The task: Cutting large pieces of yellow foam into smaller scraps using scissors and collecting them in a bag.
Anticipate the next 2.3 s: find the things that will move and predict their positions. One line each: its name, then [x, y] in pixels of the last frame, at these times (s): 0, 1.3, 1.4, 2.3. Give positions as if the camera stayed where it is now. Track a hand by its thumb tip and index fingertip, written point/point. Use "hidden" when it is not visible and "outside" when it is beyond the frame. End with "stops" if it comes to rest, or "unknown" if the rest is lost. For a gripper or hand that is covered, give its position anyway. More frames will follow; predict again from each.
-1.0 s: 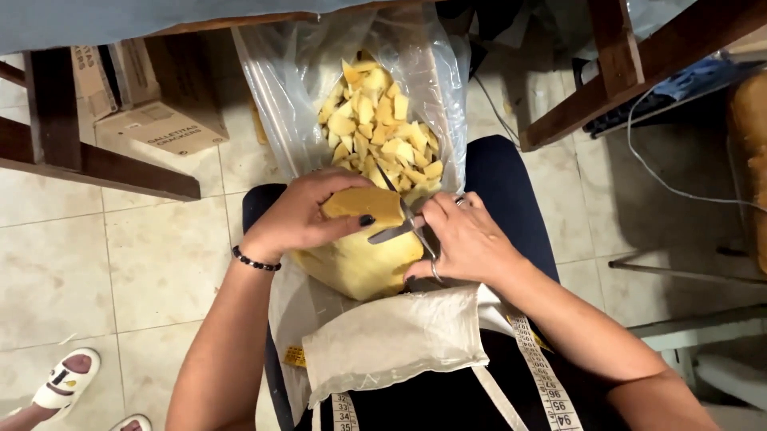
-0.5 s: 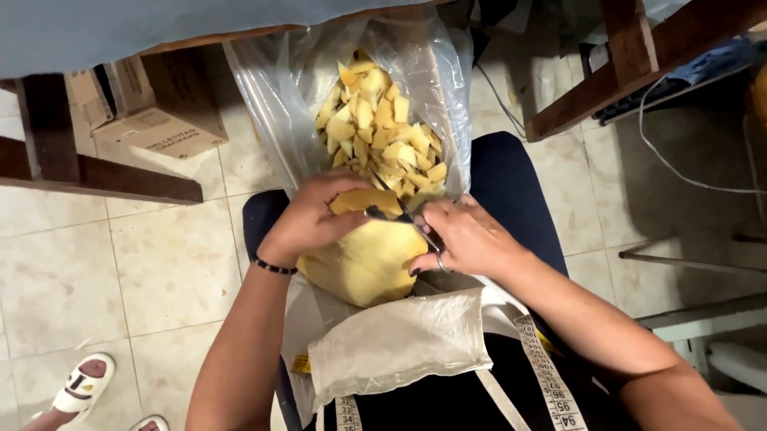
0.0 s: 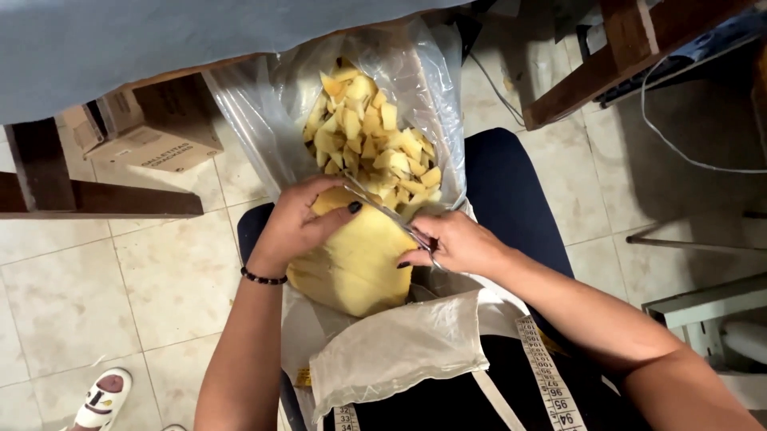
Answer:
metal scissors: [397, 220] [396, 206] [395, 206] [395, 200]
left hand: [355, 210]/[353, 184] [362, 192]/[356, 178] [362, 193]/[357, 174] [363, 189]/[358, 169]
right hand: [400, 260]/[426, 240] [397, 245]/[423, 222] [399, 245]/[423, 225] [401, 237]/[422, 223]

